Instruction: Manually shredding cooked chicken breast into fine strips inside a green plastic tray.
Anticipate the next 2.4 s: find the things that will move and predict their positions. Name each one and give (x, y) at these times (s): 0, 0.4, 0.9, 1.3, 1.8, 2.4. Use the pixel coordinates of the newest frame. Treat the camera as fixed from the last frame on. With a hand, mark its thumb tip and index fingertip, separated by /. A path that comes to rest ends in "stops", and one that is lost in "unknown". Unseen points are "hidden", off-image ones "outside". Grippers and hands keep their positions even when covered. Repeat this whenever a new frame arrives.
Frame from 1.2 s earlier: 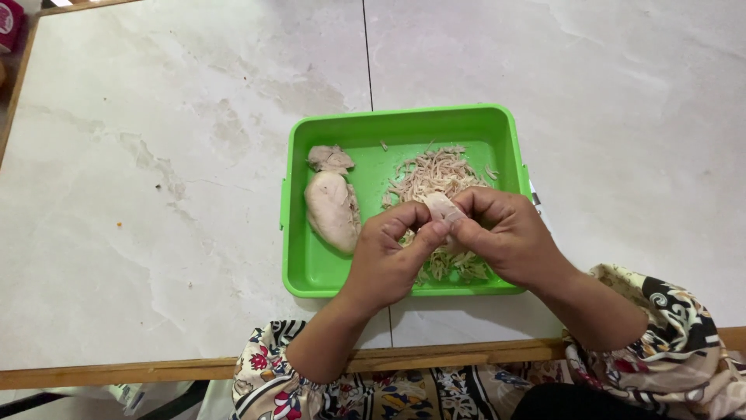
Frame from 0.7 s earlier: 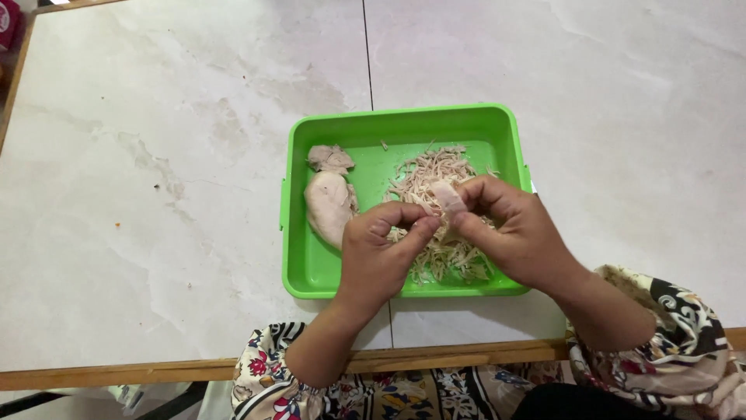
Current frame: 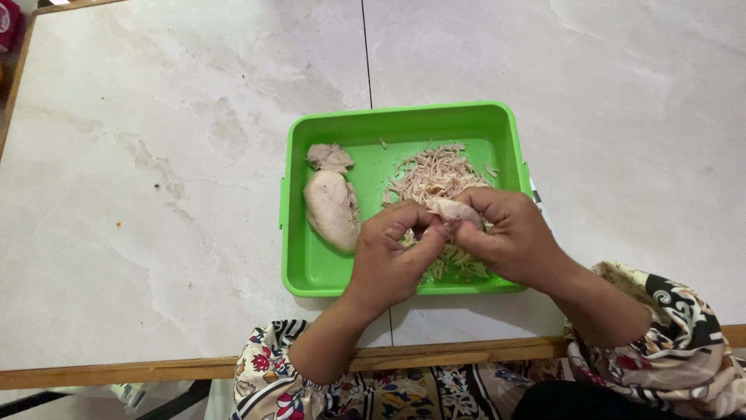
small piece of cooked chicken: (455, 212) (456, 200) (440, 214) (446, 228) (442, 225) (448, 215)
left hand: (446, 225)/(441, 235) (432, 215)/(445, 197) (440, 217)/(434, 208) (442, 216)/(436, 218) (437, 214)/(436, 214) (447, 220)/(443, 213)
right hand: (457, 220)/(454, 227) (456, 214)/(450, 208) (444, 221)/(443, 218) (445, 215)/(447, 225) (461, 204)/(461, 207) (446, 216)/(448, 232)

